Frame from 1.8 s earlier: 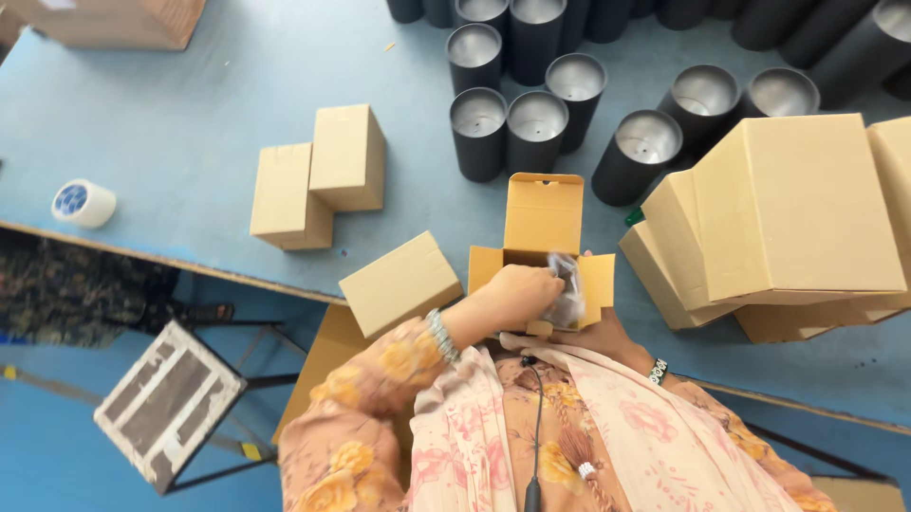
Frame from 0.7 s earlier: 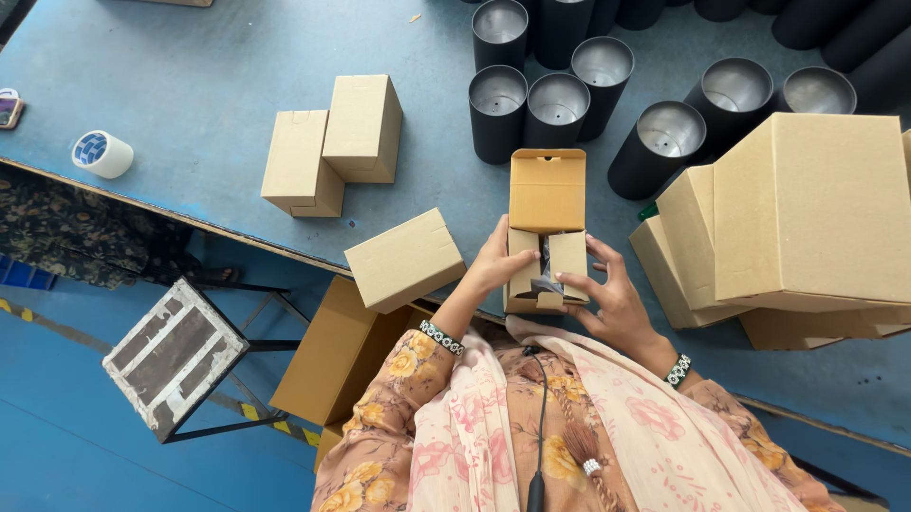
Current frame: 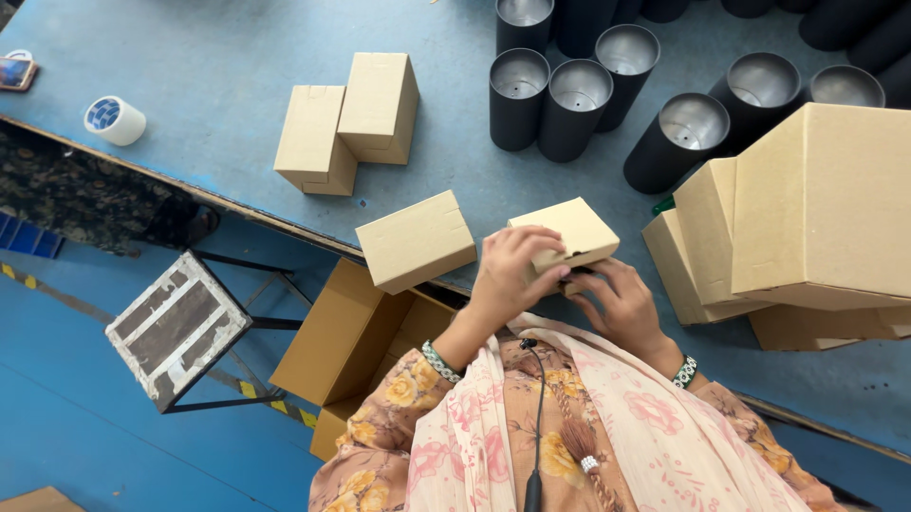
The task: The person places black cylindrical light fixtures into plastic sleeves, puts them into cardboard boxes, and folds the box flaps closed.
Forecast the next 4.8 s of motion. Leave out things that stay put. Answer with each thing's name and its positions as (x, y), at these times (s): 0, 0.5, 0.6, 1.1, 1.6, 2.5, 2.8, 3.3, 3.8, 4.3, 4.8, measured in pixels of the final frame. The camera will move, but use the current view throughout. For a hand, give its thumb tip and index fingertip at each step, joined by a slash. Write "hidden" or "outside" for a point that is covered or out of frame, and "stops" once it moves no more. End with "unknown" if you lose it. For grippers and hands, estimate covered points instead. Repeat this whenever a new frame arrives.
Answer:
small cardboard box: (562, 245) (558, 249) (558, 249) (558, 247) (557, 252) (562, 251) (552, 233) (559, 304) outside outside (881, 357)
left hand: (562, 267)/(556, 245) (559, 287)/(565, 272) (561, 292)/(567, 274) (554, 293)/(565, 262) (554, 297)/(566, 267) (574, 290)/(571, 268) (570, 284)/(571, 267) (483, 300)/(484, 292) (593, 319)/(591, 303) (579, 338)/(576, 318) (465, 289)/(431, 221)
right hand: (570, 299)/(574, 278) (577, 300)/(585, 297) (577, 298)/(584, 290) (579, 295)/(573, 279) (578, 301)/(579, 292) (585, 288)/(591, 282) (580, 288)/(575, 236) (634, 385)/(616, 280) outside (879, 367)/outside (854, 458)/(905, 431)

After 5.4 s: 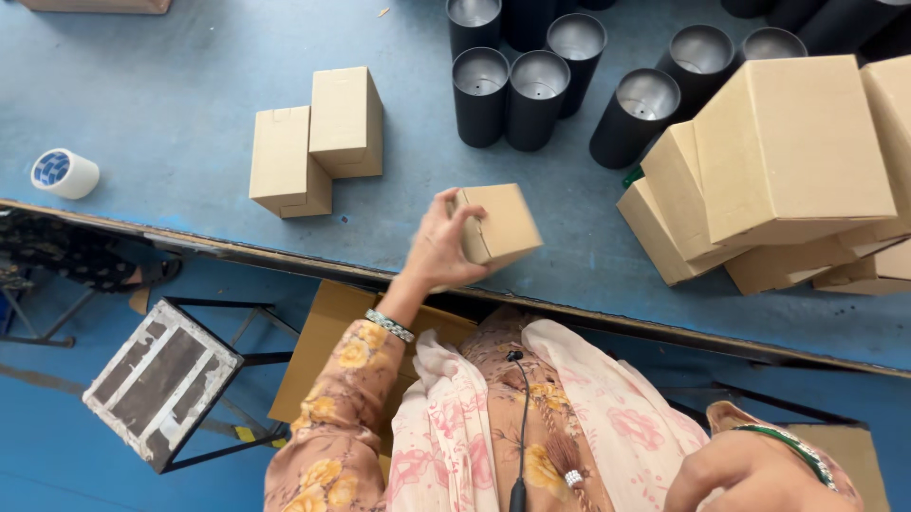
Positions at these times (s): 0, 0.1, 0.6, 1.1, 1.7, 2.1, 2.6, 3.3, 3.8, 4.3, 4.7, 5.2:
small cardboard box: (494, 228) (522, 229) (536, 238) (538, 235) (561, 241) (550, 242) (545, 238) (544, 231) stops
black cylindrical light fixture: hidden hidden hidden hidden hidden hidden (532, 244) (547, 231) (549, 230) stops
clear plastic sleeve: hidden hidden hidden hidden hidden hidden (531, 226) (542, 220) (543, 221) (550, 221) stops
left hand: (489, 267)/(483, 211) (517, 273)/(502, 219) (506, 236)/(487, 209) (497, 249)/(499, 233) (522, 275)/(521, 262) (517, 244)/(503, 215) (504, 202)/(498, 205) (481, 250)/(496, 254) (484, 248)/(480, 239) (544, 239)/(544, 216) (527, 248)/(531, 240) (534, 248)/(547, 232)
right hand: (721, 502)/outside (716, 493)/outside (739, 471)/(734, 469) (539, 241)/(553, 182) (586, 181)/(560, 161) (626, 151)/(617, 138) (616, 218)/(602, 214) (582, 208)/(580, 175) (593, 214)/(589, 188) (571, 223)/(560, 214) (588, 195)/(584, 190) (592, 246)/(586, 237)

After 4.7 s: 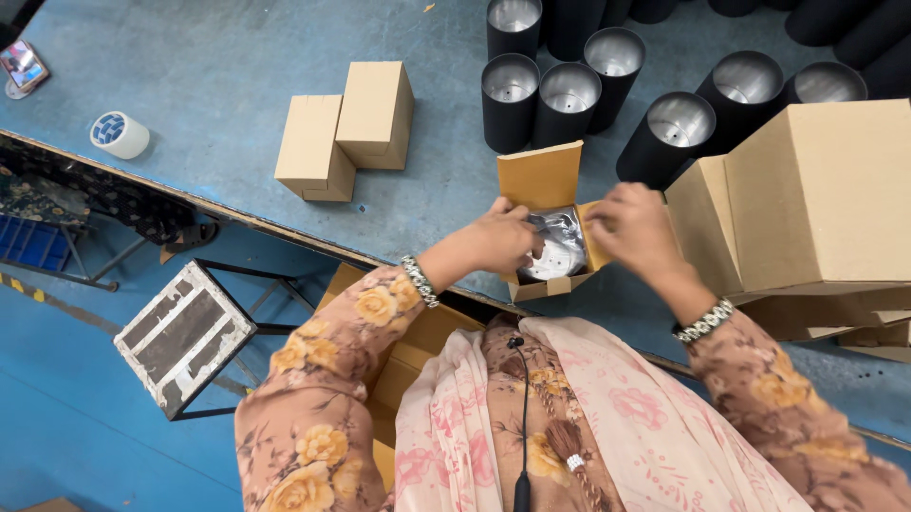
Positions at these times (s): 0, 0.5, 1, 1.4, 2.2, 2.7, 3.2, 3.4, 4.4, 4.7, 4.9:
small cardboard box: (548, 247) (546, 249) (554, 249) (549, 248) (562, 256) (579, 260) (582, 261) (581, 259) (553, 257) (565, 262) (565, 264)
black cylindrical light fixture: (551, 253) (555, 260) (550, 243) (556, 247) (441, 133) (509, 157) stops
clear plastic sleeve: (552, 240) (556, 244) (556, 246) (555, 240) (588, 260) (588, 260) (588, 260) (594, 263) (560, 258) hidden hidden
left hand: (528, 269)/(533, 261) (531, 273)/(546, 259) (584, 277)/(573, 267) (566, 293)/(549, 285) (417, 177)/(407, 162) (515, 171)/(516, 162) (536, 220)/(529, 174) (570, 284)/(591, 249) (523, 220)/(530, 203) (553, 239)/(547, 210) (548, 279)/(552, 247)
right hand: (596, 225)/(593, 218) (590, 278)/(585, 269) (602, 306)/(624, 267) (569, 310)/(612, 223) (580, 322)/(622, 244) (583, 328)/(641, 255) (633, 286)/(618, 270) (637, 268)/(618, 254) (604, 251)/(595, 232) (580, 248)/(582, 221) (583, 238)/(576, 222)

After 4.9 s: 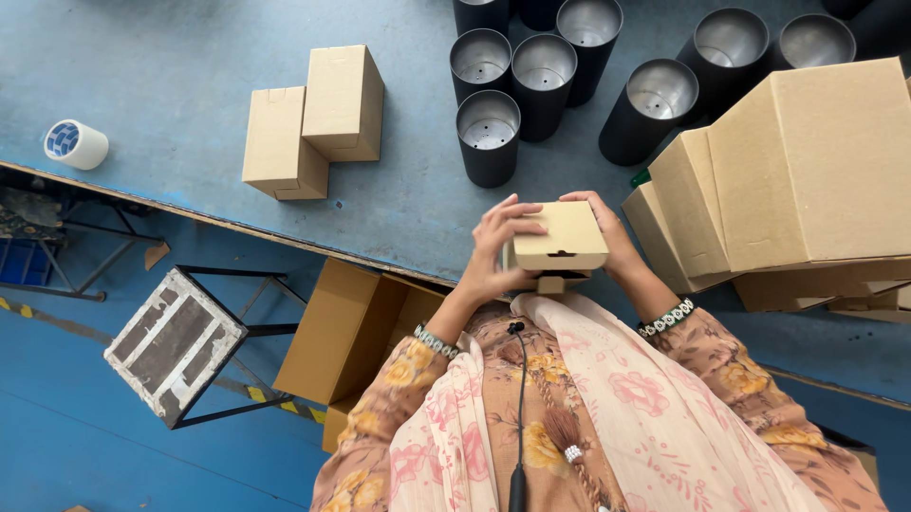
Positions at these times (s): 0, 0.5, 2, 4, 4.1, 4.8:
left hand: (538, 265)/(538, 232) (528, 278)/(535, 254) (543, 302)/(551, 276) (360, 144)/(299, 133) (359, 127)/(296, 122) (380, 116)/(319, 108)
right hand: (571, 216)/(562, 201) (595, 259)/(606, 228) (561, 294)/(564, 277) unknown

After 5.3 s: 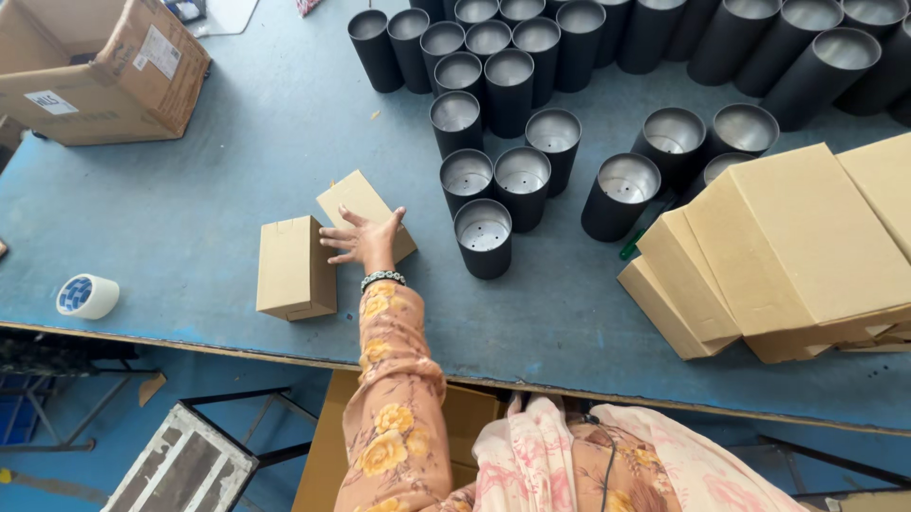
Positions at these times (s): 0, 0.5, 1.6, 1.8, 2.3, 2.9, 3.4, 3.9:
small cardboard box: (366, 218) (416, 276) (549, 352) (550, 351) (544, 359) (542, 366) (550, 346) (560, 349)
clear plastic sleeve: hidden hidden hidden hidden hidden (522, 375) (530, 362) (543, 366)
left hand: (403, 214)/(337, 210) (453, 315)/(404, 299) (521, 359)/(511, 348) (517, 359)/(511, 352) (531, 393)/(505, 381) (523, 398)/(502, 392) (519, 396)/(498, 388) (534, 340)/(527, 317)
right hand: (835, 419)/(878, 405) (758, 410)/(769, 377) (544, 408)/(516, 323) (549, 411)/(511, 326) (561, 413)/(521, 376) (575, 379)/(552, 336) (597, 322)/(587, 322) (595, 390)/(617, 336)

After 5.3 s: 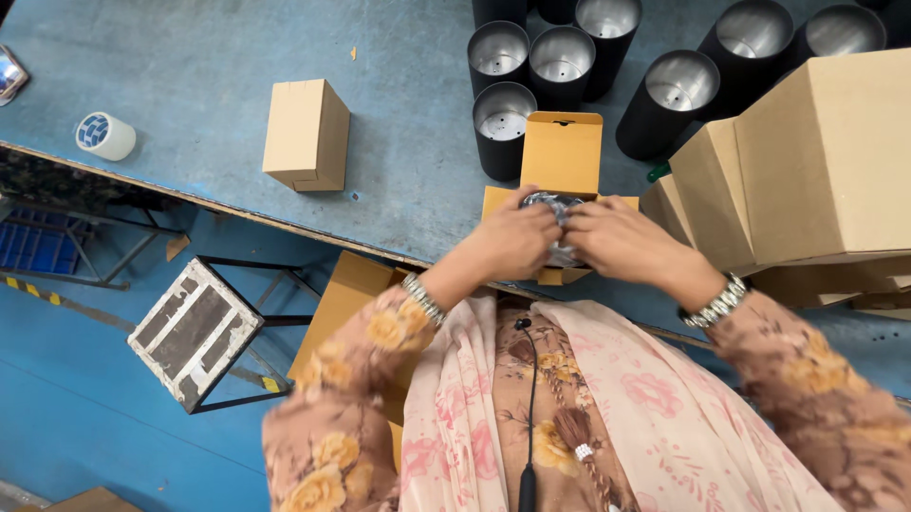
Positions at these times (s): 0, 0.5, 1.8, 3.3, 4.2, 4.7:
small cardboard box: (558, 228) (558, 228) (557, 218) (548, 211) (548, 211) (539, 213)
black cylindrical light fixture: (557, 239) (557, 239) (495, 223) (439, 170) (440, 97) (440, 97)
clear plastic sleeve: (555, 225) (560, 224) (490, 221) (526, 221) (538, 220) hidden
left hand: (543, 250)/(547, 232) (521, 249)/(517, 237) (496, 258)/(489, 249) (447, 190)/(442, 188) (447, 151)/(459, 143) (522, 179)/(518, 164)
right hand: (579, 256)/(572, 246) (612, 251)/(612, 242) (552, 281)/(558, 207) (545, 233)/(545, 232) (636, 235)/(623, 227) (552, 197)/(556, 167)

